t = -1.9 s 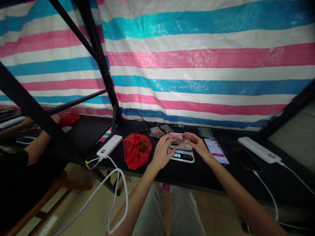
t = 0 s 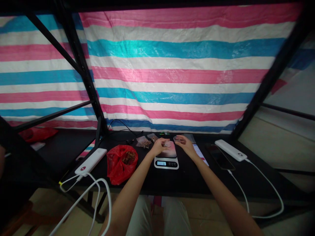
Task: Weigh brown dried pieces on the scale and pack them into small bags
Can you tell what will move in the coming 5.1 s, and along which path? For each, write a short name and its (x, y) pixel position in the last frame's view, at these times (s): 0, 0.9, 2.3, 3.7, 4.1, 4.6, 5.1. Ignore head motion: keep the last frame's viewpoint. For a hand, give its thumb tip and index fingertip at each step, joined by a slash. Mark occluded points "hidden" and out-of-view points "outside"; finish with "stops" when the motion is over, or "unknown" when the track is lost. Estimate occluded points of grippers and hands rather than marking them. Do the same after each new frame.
small clear plastic cup: (177, 140) (182, 150) hidden (182, 149) stops
small clear zip bag: (167, 146) (164, 149) (162, 150) (136, 157) stops
left hand: (171, 149)/(170, 140) (150, 145)/(146, 141) (144, 145)/(149, 146) (131, 150)/(133, 151) (131, 151)/(133, 152) (135, 150)/(136, 151) (134, 151)/(135, 152)
right hand: (176, 142)/(176, 136) (185, 149)/(186, 144) (171, 149)/(172, 150) (142, 149)/(141, 150) (142, 151)/(141, 153) (141, 150)/(140, 151) (140, 150)/(138, 151)

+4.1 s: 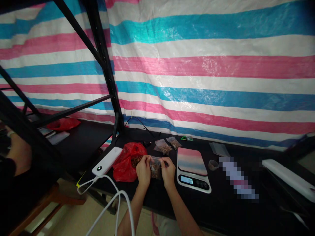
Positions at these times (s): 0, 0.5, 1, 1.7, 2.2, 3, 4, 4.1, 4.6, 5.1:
small clear zip bag: (156, 168) (157, 167) (155, 168) (157, 169) (157, 168) (166, 138) (169, 140) stops
small clear zip bag: hidden hidden hidden hidden hidden hidden (223, 150) (224, 150) (175, 156) (173, 164)
left hand: (149, 157)/(152, 159) (155, 158)/(155, 158) (154, 158)/(154, 159) (157, 160)/(156, 160) (156, 160)/(157, 160) (148, 157)/(144, 155) (151, 158)/(150, 156) (152, 159)/(150, 156) (175, 162)/(175, 161) (175, 163)/(174, 167)
right hand: (162, 159)/(160, 161) (162, 158)/(160, 159) (160, 159)/(158, 159) (160, 159)/(158, 158) (164, 157)/(159, 160) (174, 134)/(173, 134) (228, 152)/(226, 153) (225, 147)/(223, 147) (178, 162)/(176, 161) (176, 166)/(173, 163)

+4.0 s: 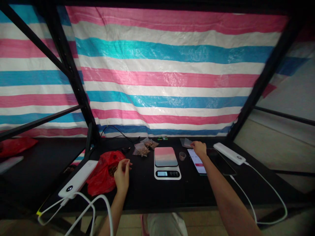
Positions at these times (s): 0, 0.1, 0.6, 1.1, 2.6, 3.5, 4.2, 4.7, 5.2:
small clear plastic cup: (183, 156) (183, 156) (183, 156) (183, 156) (183, 156) (183, 156) (183, 156) (183, 156) (176, 148)
small clear zip bag: (187, 142) (186, 142) (148, 154) (147, 162) (157, 163) (154, 163) (165, 156) stops
left hand: (128, 162)/(128, 161) (130, 163)/(128, 161) (151, 160)/(151, 160) (150, 161)/(150, 165) (159, 172)/(162, 163) (153, 165)/(155, 156) (156, 163)/(150, 151) (141, 167)/(140, 160) (103, 186)/(100, 175)
right hand: (191, 144)/(190, 145) (189, 140)/(188, 140) (152, 160)/(151, 160) (151, 164)/(148, 162) (159, 161)/(158, 162) (153, 165)/(152, 166) (172, 152)/(173, 151) (182, 157)/(185, 150) (175, 152)/(181, 142)

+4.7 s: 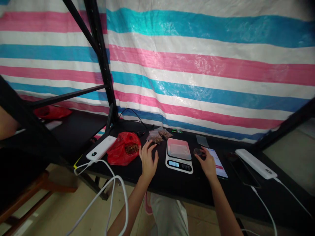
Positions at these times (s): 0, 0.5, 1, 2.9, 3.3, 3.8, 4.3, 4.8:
small clear plastic cup: (198, 153) (193, 143) (133, 149) (131, 153) (129, 152) (165, 147) (203, 154) (202, 148)
left hand: (156, 153)/(156, 146) (120, 160)/(118, 150) (113, 155)/(117, 151) (120, 160)/(123, 159) (118, 162)/(119, 162) (139, 180)/(131, 174) (188, 159)/(183, 138) (191, 154)/(191, 142)
right hand: (197, 154)/(201, 147) (192, 147)/(201, 138) (132, 153)/(131, 144) (133, 158)/(126, 151) (130, 157)/(129, 147) (166, 151)/(166, 140) (204, 156)/(203, 148) (202, 152)/(200, 142)

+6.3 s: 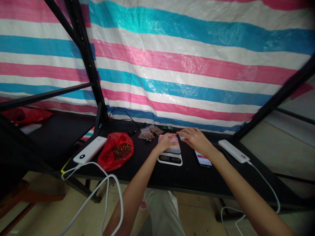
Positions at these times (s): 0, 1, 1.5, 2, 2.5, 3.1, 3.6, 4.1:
red plastic bag of dried pieces: (116, 151) (112, 155) (119, 156) (121, 158) (119, 164) (120, 168) (122, 166) (120, 164)
small clear plastic cup: (183, 137) (118, 152) (132, 153) (132, 154) (130, 156) (127, 160) (132, 156) (131, 156)
left hand: (178, 145)/(177, 135) (123, 139)/(124, 138) (127, 135)/(126, 137) (125, 141)/(125, 143) (123, 146)/(124, 147) (120, 148)/(121, 152) (122, 142)/(124, 147) (123, 139)/(123, 145)
right hand: (184, 139)/(177, 134) (116, 155)/(116, 148) (132, 155)/(131, 148) (135, 158)/(132, 153) (137, 157)/(133, 154) (131, 160)/(127, 156) (131, 162)/(130, 154) (131, 160)/(130, 153)

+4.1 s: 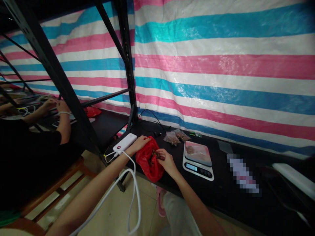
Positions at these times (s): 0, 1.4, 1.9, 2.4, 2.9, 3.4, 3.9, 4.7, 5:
red plastic bag of dried pieces: (150, 160) (152, 153) stops
small clear plastic cup: (157, 155) (236, 164) (232, 167) (231, 168) (228, 168) (229, 167) (223, 160) (220, 145) (217, 146)
small clear zip bag: (197, 151) (197, 151) (197, 151) (197, 151) (197, 151) (197, 151) (201, 151) (204, 149) (203, 149)
left hand: (151, 138)/(150, 144) (176, 168)/(174, 168) (153, 147)/(152, 149) (158, 159)/(157, 160) (163, 169)/(163, 165) (195, 163)/(196, 150) (206, 156)/(204, 144) (212, 151)/(211, 143) (212, 150)/(210, 144)
right hand: (157, 160)/(157, 152) (235, 168)/(241, 159) (232, 170)/(236, 161) (231, 172)/(235, 163) (228, 172)/(232, 163) (229, 170)/(232, 161) (221, 163)/(222, 155) (221, 150)/(219, 141) (218, 150)/(212, 142)

